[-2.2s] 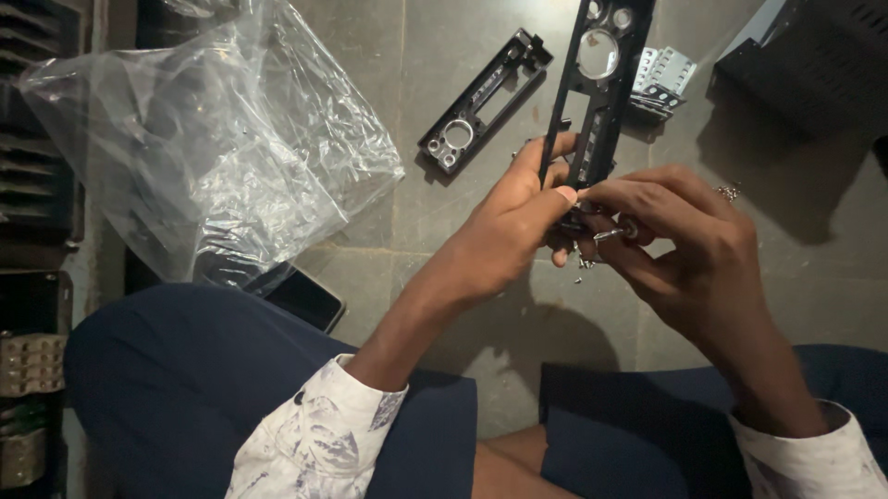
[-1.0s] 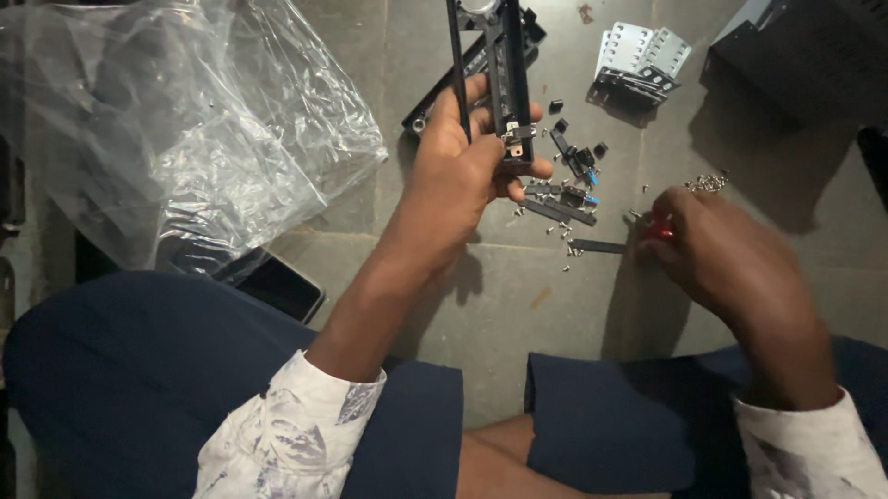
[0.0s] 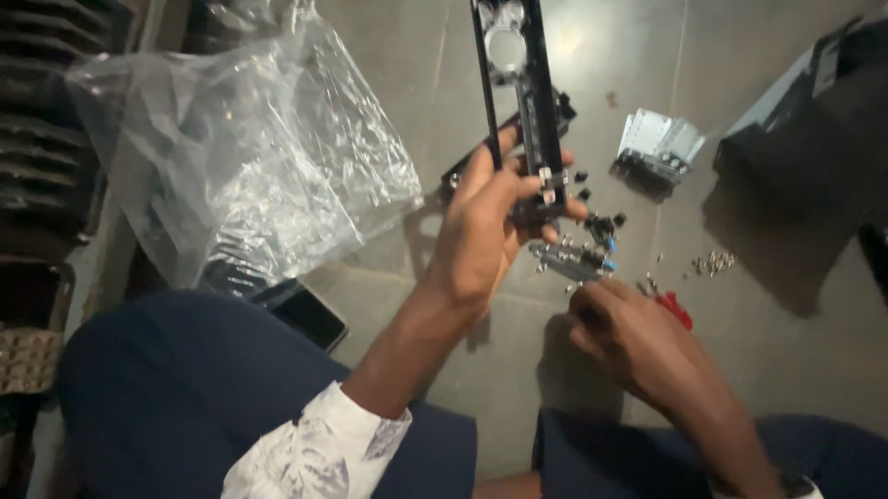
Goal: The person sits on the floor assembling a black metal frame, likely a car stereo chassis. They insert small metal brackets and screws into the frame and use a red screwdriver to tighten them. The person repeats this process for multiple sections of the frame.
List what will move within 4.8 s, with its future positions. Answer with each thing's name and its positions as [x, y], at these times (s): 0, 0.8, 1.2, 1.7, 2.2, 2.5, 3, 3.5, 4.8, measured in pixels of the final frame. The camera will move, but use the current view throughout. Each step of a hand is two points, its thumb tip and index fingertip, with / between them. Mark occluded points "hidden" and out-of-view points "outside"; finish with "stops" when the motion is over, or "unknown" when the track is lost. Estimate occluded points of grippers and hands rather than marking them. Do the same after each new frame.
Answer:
black stereo faceplate frame: [518, 104] [600, 132] [623, 137] [612, 145] [581, 160] [573, 169] [550, 152] [567, 143] [621, 140]
stubby red screwdriver: [672, 306] [672, 306] [672, 306] hidden hidden hidden [665, 303] [671, 261] [608, 272]
left hand: [520, 176]/[536, 126] [600, 238]/[609, 195] [606, 248]/[607, 205] [593, 247]/[612, 215] [596, 244]/[598, 215] [595, 237]/[597, 213] [568, 233]/[574, 199] [594, 245]/[559, 178] [576, 259]/[568, 170]
right hand: [572, 330]/[580, 310] [623, 266]/[631, 254] [621, 271]/[625, 255] [628, 266]/[630, 262] [621, 264]/[628, 258] [628, 264]/[632, 255] [651, 327]/[669, 299] [657, 277]/[674, 236] [614, 282]/[623, 270]

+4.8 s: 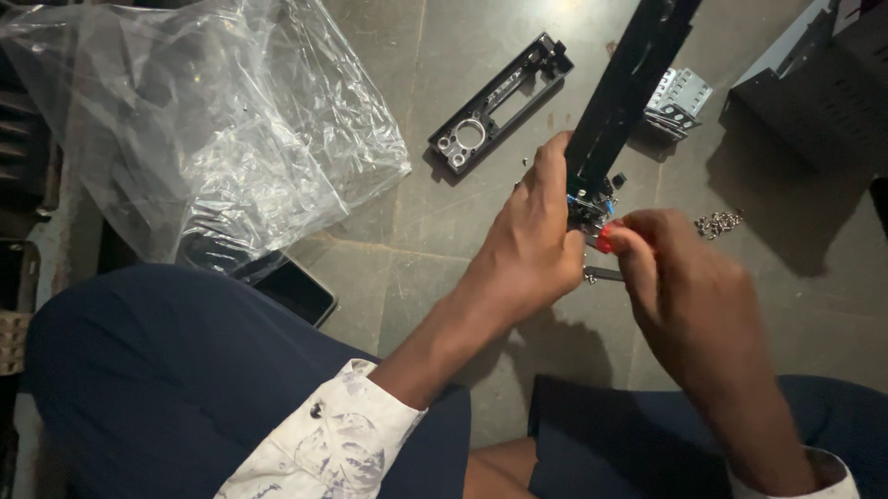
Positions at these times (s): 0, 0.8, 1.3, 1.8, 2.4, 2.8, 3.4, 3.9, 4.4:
black stereo faceplate frame: [624, 90] [646, 94] [646, 94] [634, 89] [631, 93] [665, 100] [666, 93] [647, 101] [644, 99]
stubby red screwdriver: [609, 237] [602, 242] [610, 250] [615, 245] [618, 242] [594, 252] [596, 251] [596, 246] [608, 240]
left hand: [575, 223]/[567, 125] [562, 207]/[580, 116] [563, 208]/[583, 114] [557, 208]/[577, 110] [579, 218]/[585, 119] [579, 178]/[588, 147] [576, 161]/[592, 141] [575, 157]/[594, 141] [586, 156]/[598, 132]
right hand: [615, 247]/[625, 234] [583, 256]/[608, 238] [588, 257]/[608, 237] [602, 241]/[604, 240] [600, 240]/[599, 249] [578, 243]/[573, 247] [584, 241]/[578, 246] [569, 252]/[591, 244] [579, 241]/[612, 231]

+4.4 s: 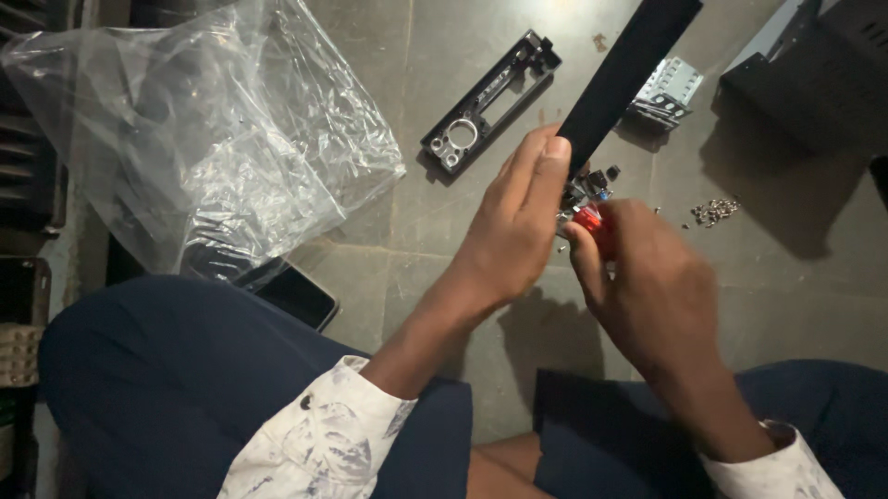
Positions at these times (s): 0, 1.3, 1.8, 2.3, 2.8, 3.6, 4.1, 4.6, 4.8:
black stereo faceplate frame: [619, 86] [624, 80] [629, 89] [627, 77] [640, 84] [456, 72] [450, 88] [459, 95] [463, 99]
stubby red screwdriver: [594, 227] [602, 229] [590, 243] [601, 226] [591, 239] [539, 291] stops
left hand: [563, 145]/[578, 121] [551, 136]/[578, 142] [564, 143]/[571, 131] [550, 138]/[581, 138] [569, 153]/[578, 136] [521, 94]/[519, 111] [492, 89]/[516, 110] [497, 93]/[523, 120] [505, 97]/[528, 129]
right hand: [569, 231]/[602, 220] [571, 235]/[595, 220] [597, 213]/[575, 271] [580, 219]/[588, 221] [608, 207]/[581, 245] [627, 187]/[622, 155] [629, 158]/[631, 147] [622, 174]/[618, 147] [612, 180]/[612, 152]

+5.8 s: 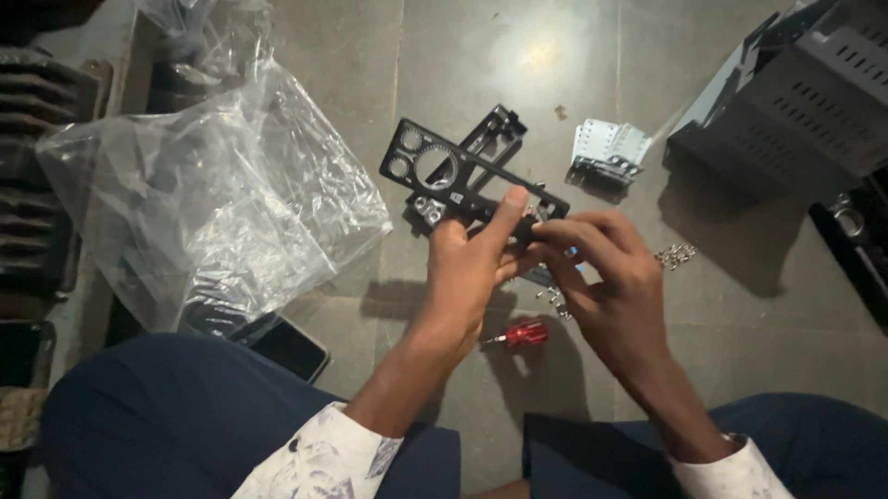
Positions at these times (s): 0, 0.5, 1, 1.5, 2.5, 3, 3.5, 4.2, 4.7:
black stereo faceplate frame: [475, 183] [469, 190] [475, 194] [452, 191] [474, 166] [509, 184] [500, 158] [416, 132] [426, 121]
left hand: [515, 197]/[523, 220] [511, 202]/[515, 227] [514, 205]/[510, 230] [491, 204]/[484, 239] [529, 192]/[526, 207] [557, 220]/[545, 209] [537, 204]/[517, 194] [435, 166]/[395, 152] [437, 210]/[408, 137]
right hand: [543, 253]/[540, 226] [540, 257]/[535, 233] [542, 260]/[535, 240] [526, 275]/[515, 231] [560, 235]/[550, 212] [559, 239]/[548, 219] [561, 234]/[547, 215] [603, 216]/[589, 207] [586, 225]/[579, 216]

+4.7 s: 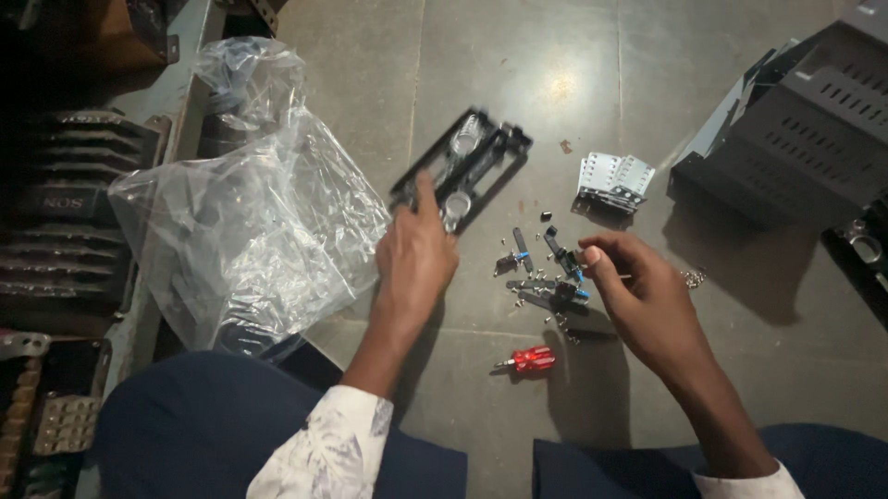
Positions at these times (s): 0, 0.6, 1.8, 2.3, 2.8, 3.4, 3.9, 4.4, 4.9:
black stereo faceplate frame: [441, 157] [454, 109] stops
black stereo faceplate frame: [481, 177] [494, 135] stops
black stereo faceplate frame: [863, 273] [863, 273] outside [849, 281] outside [540, 232] [529, 261] [526, 252] [496, 214]
small black switch with blue tip: [568, 292] [568, 292] [534, 245] [537, 246] [539, 232] [552, 241] [576, 235] [605, 227] [584, 238]
left hand: [451, 239]/[423, 172] [510, 271]/[497, 246] [545, 258]/[552, 229] [556, 259]/[546, 233] [548, 233]/[550, 227] [542, 223]/[551, 232] [547, 235]/[543, 235] [521, 237]/[517, 166] [479, 202]/[461, 190]
right hand: [590, 253]/[585, 244] [606, 298]/[607, 282] [856, 262]/outside [819, 283]/[860, 289] outside [527, 285]/[561, 236] [556, 263]/[564, 231] [593, 232]/[611, 226] [592, 237]/[596, 219]

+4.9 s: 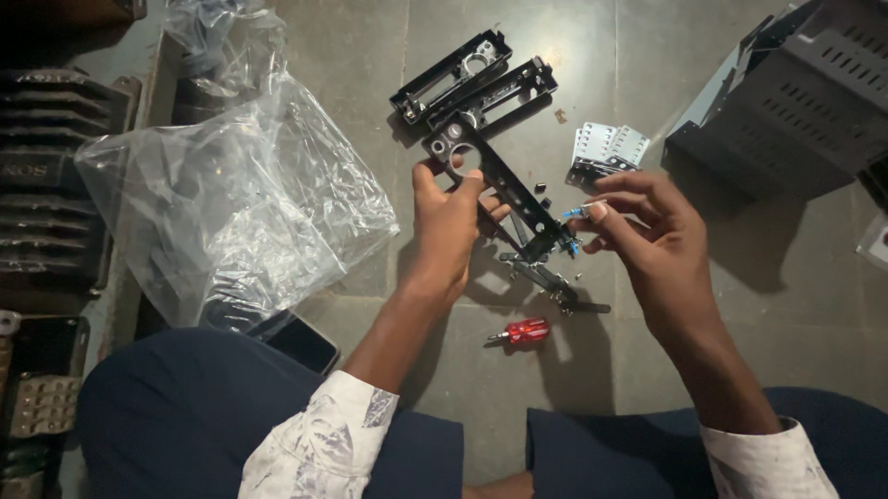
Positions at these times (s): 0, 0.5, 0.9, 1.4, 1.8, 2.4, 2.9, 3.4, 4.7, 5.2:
black stereo faceplate frame: [497, 187] [498, 174] [512, 189] [513, 187] [540, 164] [549, 160] [548, 154] [545, 152] [546, 134] [545, 136]
small black switch with blue tip: [586, 212] [558, 225] [551, 232] [570, 219] hidden hidden hidden [557, 214] stops
left hand: [478, 175]/[458, 163] [493, 156]/[479, 143] [505, 165]/[505, 170] [512, 174]/[519, 193] [537, 203]/[553, 215] [546, 209]/[542, 200] [560, 233]/[540, 195] [560, 230]/[540, 196] [573, 220]/[552, 187] [570, 222]/[548, 195]
right hand: [595, 211]/[598, 192] [571, 234]/[569, 211] [551, 242]/[563, 226] [559, 231]/[567, 221] [553, 239]/[567, 226] [561, 245]/[560, 220] [566, 241]/[565, 214] [568, 240]/[569, 215] [575, 235]/[580, 214] [575, 237]/[580, 216]

